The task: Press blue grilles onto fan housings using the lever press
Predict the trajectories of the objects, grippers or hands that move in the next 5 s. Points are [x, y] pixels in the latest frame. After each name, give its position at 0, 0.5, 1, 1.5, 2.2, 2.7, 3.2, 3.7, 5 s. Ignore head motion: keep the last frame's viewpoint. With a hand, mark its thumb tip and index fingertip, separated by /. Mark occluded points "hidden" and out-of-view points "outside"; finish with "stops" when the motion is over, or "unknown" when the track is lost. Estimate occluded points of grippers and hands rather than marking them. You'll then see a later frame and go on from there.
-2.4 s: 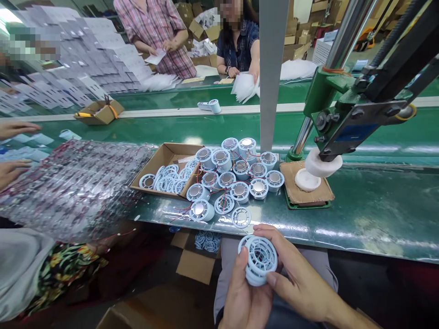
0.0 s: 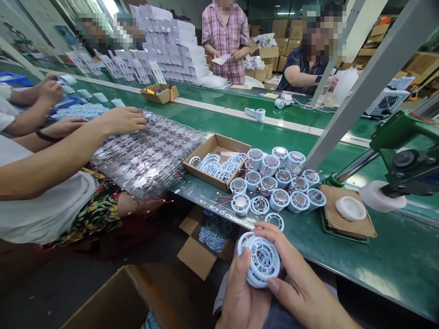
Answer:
stack of light blue grilles: [259, 259] [261, 259] [247, 272] [193, 276] [259, 262] [275, 263] [245, 259] [195, 285] [246, 270]
light blue round grille: hidden hidden hidden hidden [263, 270] [282, 274] [276, 282] hidden hidden
left hand: [245, 245]/[256, 238] [248, 246]/[258, 237] [231, 261]/[243, 253] [181, 267]/[190, 250] [242, 252]/[267, 237] [260, 272]/[274, 233] [231, 258]/[243, 233] [165, 287]/[200, 248] [229, 257]/[249, 241]
right hand: [264, 282]/[254, 236] [266, 280]/[255, 237] [246, 304]/[238, 253] [225, 255]/[222, 232] [258, 294]/[266, 247] [273, 293]/[284, 253] [271, 307]/[276, 258] [226, 247]/[219, 233] [242, 311]/[248, 250]

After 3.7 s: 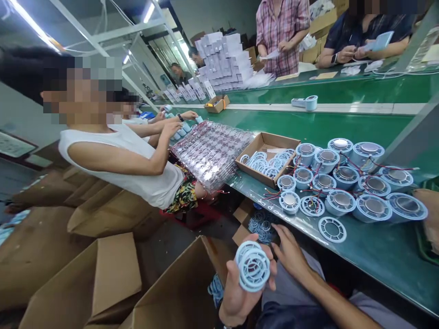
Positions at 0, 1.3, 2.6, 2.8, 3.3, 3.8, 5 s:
stack of light blue grilles: [252, 266] [300, 269] [302, 267] [300, 271] [301, 268] [302, 269] [315, 275]
left hand: [231, 258]/[254, 236] [282, 251]/[302, 241] [287, 249]/[304, 244] [287, 254]/[305, 244] [295, 254]/[307, 245] [291, 252]/[309, 253] [294, 262]/[310, 242]
right hand: [275, 242]/[269, 227] [297, 308]/[301, 250] [305, 301]/[300, 253] [300, 309]/[302, 256] [310, 281]/[306, 259] [316, 287]/[304, 258] [313, 311]/[311, 253]

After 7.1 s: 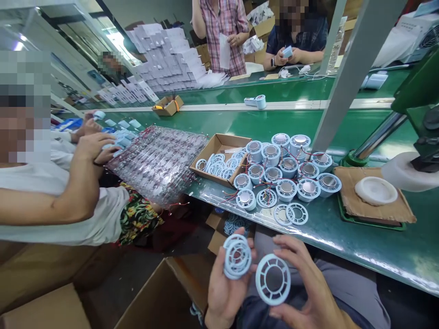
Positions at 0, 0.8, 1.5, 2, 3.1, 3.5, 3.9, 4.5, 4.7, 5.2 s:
stack of light blue grilles: [237, 257] [246, 259] [264, 263] [269, 265] [269, 264] [266, 261] [264, 259] [266, 259] [269, 266] [267, 268]
left hand: [226, 245]/[238, 232] [235, 246]/[249, 233] [249, 244]/[267, 235] [254, 247]/[270, 237] [257, 246]/[273, 243] [257, 243]/[269, 242] [252, 247]/[258, 232] unknown
right hand: [266, 312]/[271, 257] [253, 285]/[253, 244] [266, 287]/[266, 247] [264, 297]/[271, 249] [268, 308]/[272, 251] [273, 294]/[267, 246] [280, 268]/[266, 241] [278, 285]/[266, 245] [292, 282]/[274, 258] [283, 318]/[272, 251]

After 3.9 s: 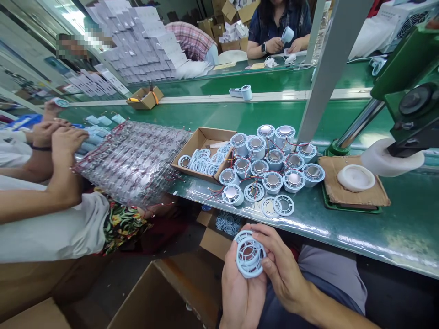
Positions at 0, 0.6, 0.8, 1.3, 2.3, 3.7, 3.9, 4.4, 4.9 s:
stack of light blue grilles: [250, 254] [251, 254] [254, 261] [252, 263] [239, 259] [261, 258] [260, 257] [262, 247] [273, 250]
light blue round grille: hidden hidden hidden [257, 272] [258, 253] [282, 255] [282, 254] [295, 209] [298, 207]
right hand: [264, 262]/[250, 236] [262, 279]/[251, 240] [275, 275]/[257, 253] [267, 312]/[257, 246] [263, 259]/[260, 265] [289, 242]/[284, 256] [289, 243]/[284, 255] [305, 208]/[302, 196] [279, 273]/[276, 229]

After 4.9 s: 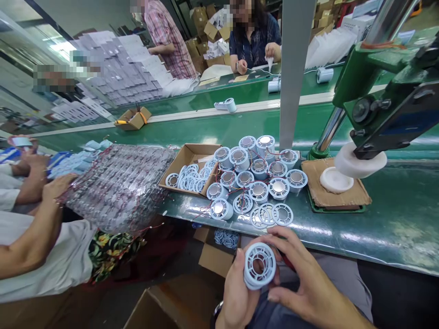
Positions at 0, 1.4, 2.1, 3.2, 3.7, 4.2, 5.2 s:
stack of light blue grilles: [259, 265] [259, 278] [257, 280] [264, 283] [262, 282] [261, 277] [261, 277]
left hand: [241, 246]/[266, 243] [244, 268]/[268, 245] [245, 267]/[260, 246] [259, 299]/[266, 244] [252, 281]/[264, 246] [241, 255]/[260, 238] [255, 263]/[263, 246]
right hand: [267, 289]/[260, 242] [260, 300]/[258, 252] [260, 301]/[256, 257] [268, 311]/[267, 257] [264, 322]/[261, 255] [263, 304]/[260, 249] [264, 303]/[265, 258]

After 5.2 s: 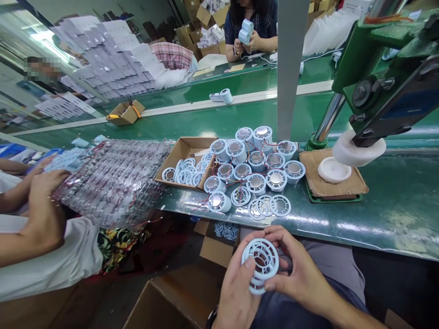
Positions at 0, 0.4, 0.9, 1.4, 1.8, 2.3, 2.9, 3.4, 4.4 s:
stack of light blue grilles: [259, 265] [259, 262] [253, 262] [256, 260] [249, 261] [247, 270] [246, 275] [248, 269] hidden
light blue round grille: [261, 258] [263, 255] [287, 201] stops
light blue round grille: hidden hidden hidden [259, 260] [289, 233] [288, 238] [285, 242] [249, 265] hidden
left hand: [252, 253]/[261, 236] [241, 242]/[257, 228] [237, 240]/[257, 228] [235, 247]/[252, 225] [226, 243]/[254, 225] [228, 249]/[258, 242] [232, 256]/[257, 257] [230, 253]/[247, 247] [220, 231]/[222, 233]
right hand: [261, 289]/[263, 247] [268, 276]/[266, 237] [288, 209]/[295, 190] [256, 279]/[249, 242] [289, 250]/[290, 213] [297, 250]/[284, 221] [293, 255]/[280, 224] [255, 280]/[234, 262] [296, 210]/[292, 202]

